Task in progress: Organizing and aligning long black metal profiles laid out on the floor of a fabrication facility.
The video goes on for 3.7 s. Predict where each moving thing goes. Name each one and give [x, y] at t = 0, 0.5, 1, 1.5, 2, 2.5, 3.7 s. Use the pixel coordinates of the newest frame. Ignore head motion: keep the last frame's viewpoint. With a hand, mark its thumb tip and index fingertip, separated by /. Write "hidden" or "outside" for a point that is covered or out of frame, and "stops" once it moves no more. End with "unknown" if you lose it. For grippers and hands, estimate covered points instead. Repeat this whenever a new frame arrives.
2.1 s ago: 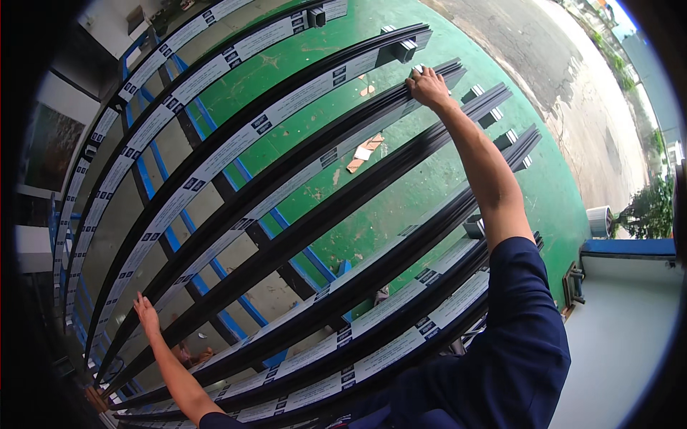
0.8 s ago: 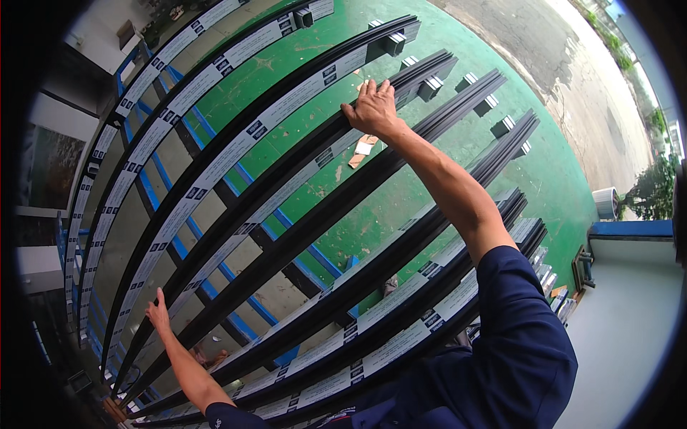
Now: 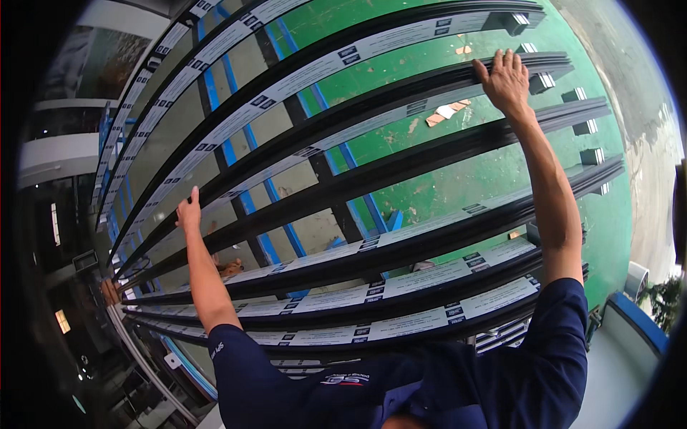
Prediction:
black rubber gasket strip: [317, 125] [338, 114] [346, 104] [378, 98] [381, 96] [383, 94] [214, 184]
left hand: [196, 190]/[187, 201] [209, 173]/[195, 181] [225, 158]/[203, 168] unknown
right hand: [472, 62]/[499, 49] [459, 61]/[487, 49] [452, 60]/[481, 48] [456, 62]/[488, 51] [546, 49]/[551, 54] [554, 48]/[555, 51] [303, 157]/[302, 119]

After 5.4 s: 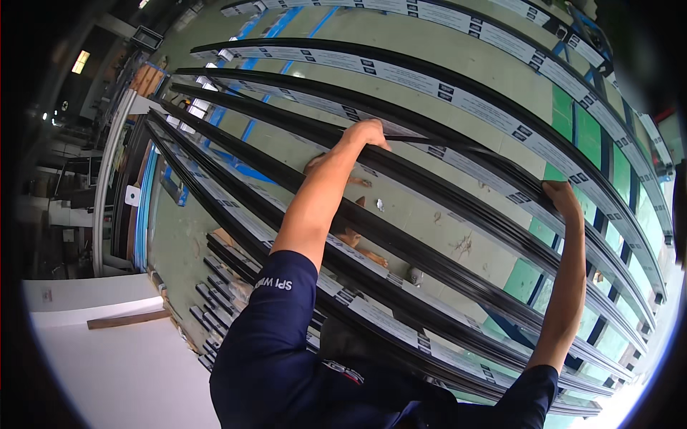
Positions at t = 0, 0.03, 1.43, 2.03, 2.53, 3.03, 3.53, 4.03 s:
black rubber gasket strip: [451, 145] [450, 144] [390, 109] [436, 129] [486, 153] [527, 176] [455, 138] [405, 118]
left hand: [386, 151]/[376, 135] [386, 152]/[378, 137] [295, 81]/[298, 79] [338, 89]/[338, 90] [431, 118]/[431, 120] [522, 170]/[513, 171] [372, 100]/[372, 102] [288, 79]/[288, 77]
right hand: [545, 182]/[543, 182] [546, 182]/[544, 183] [556, 194]/[555, 198] [546, 187]/[544, 190] [542, 182]/[541, 182] [540, 182]/[539, 181] [543, 184]/[542, 186] [547, 190]/[545, 193]

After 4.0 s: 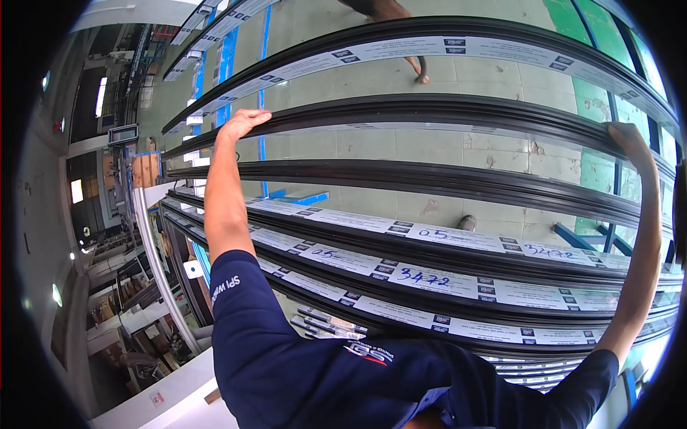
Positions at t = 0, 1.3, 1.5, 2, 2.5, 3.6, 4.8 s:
black rubber gasket strip: [429, 103] [365, 101] [426, 103] [507, 104] [466, 95] [238, 119] [204, 152]
left hand: [272, 116]/[271, 112] [253, 120]/[249, 111] [268, 126]/[253, 112] [458, 142]/[430, 87] [349, 122]/[321, 99] [289, 161]/[294, 148] [173, 172]/[172, 175]
right hand: [610, 129]/[606, 129] [638, 142]/[636, 128] [611, 130]/[609, 121] [607, 124]/[606, 121] [607, 121]/[604, 118] [279, 107]/[290, 99] [302, 110]/[318, 107]

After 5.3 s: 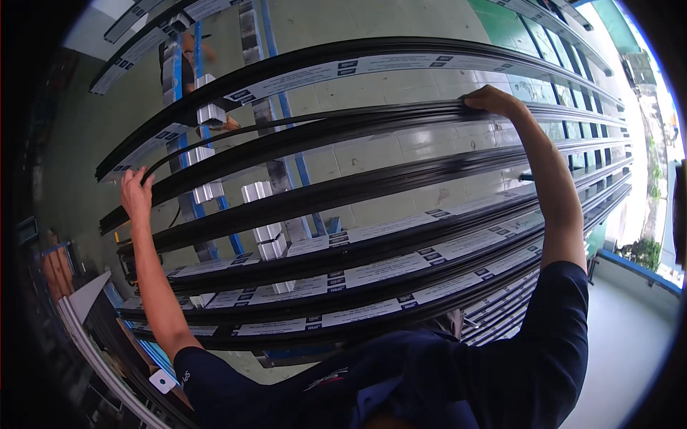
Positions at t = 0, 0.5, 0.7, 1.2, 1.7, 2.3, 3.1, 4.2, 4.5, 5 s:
black rubber gasket strip: [306, 117] [438, 102] [418, 105] [346, 117] [335, 118] [339, 115] [340, 118] [281, 124] [253, 132] [266, 132]
left hand: [144, 185]/[141, 175] [423, 99]/[413, 104] [386, 105]/[375, 110] [232, 149]/[226, 146] [220, 154]/[214, 152] [229, 151]/[214, 156] [229, 147]/[213, 153] [229, 128]/[206, 140] [233, 126]/[207, 135] [230, 133]/[221, 125]
right hand: [463, 103]/[460, 99] [453, 102]/[449, 98] [457, 100]/[452, 96] [463, 101]/[461, 100] [464, 100]/[460, 99] [463, 100]/[459, 100] [459, 98]/[454, 94] [278, 164]/[295, 117] [268, 164]/[290, 115] [292, 152]/[309, 111]

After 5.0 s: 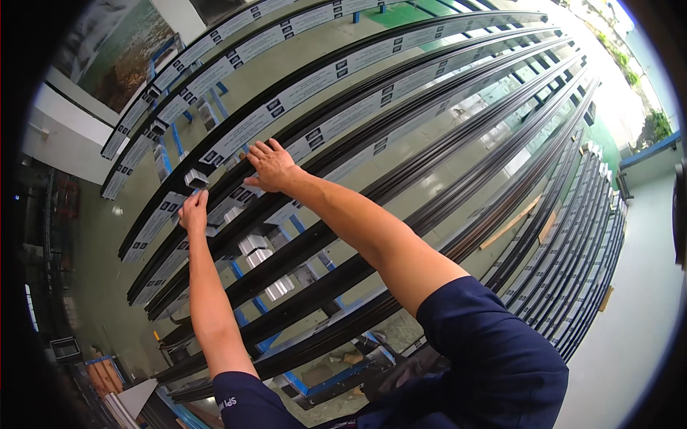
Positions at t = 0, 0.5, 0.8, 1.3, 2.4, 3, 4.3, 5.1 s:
black rubber gasket strip: [228, 180] [365, 86] [365, 86] hidden hidden hidden hidden hidden
left hand: [206, 195]/[200, 194] [313, 130]/[283, 125] [381, 91]/[348, 87] [440, 61]/[414, 58] [509, 36]/[494, 30] [531, 54]/[519, 42] [541, 55]/[526, 44] [568, 161]/[567, 163]
right hand: [246, 183]/[249, 151] [410, 74]/[408, 64] [537, 132]/[527, 129] [559, 242]/[554, 252] [590, 169]/[588, 176] [578, 100]/[577, 99] [576, 105]/[572, 108] [567, 64]/[564, 69]

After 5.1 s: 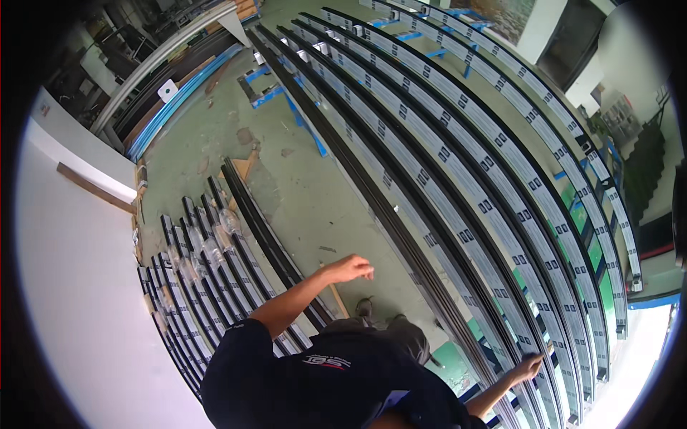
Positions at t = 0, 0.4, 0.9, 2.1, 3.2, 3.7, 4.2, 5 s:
left hand: [372, 270]/[371, 277] [283, 211]/[284, 208] [239, 318]/[239, 319] [184, 126]/[187, 126] [317, 16]/[325, 18] [334, 25]/[332, 29] [303, 10]/[299, 14] [303, 18]/[303, 17]
right hand: [543, 354]/[534, 354] [461, 174]/[459, 172] [298, 92]/[298, 93] [270, 38]/[278, 36] [349, 46]/[356, 46] [347, 46]/[355, 45] [354, 50]/[361, 49] [356, 49]/[362, 49]

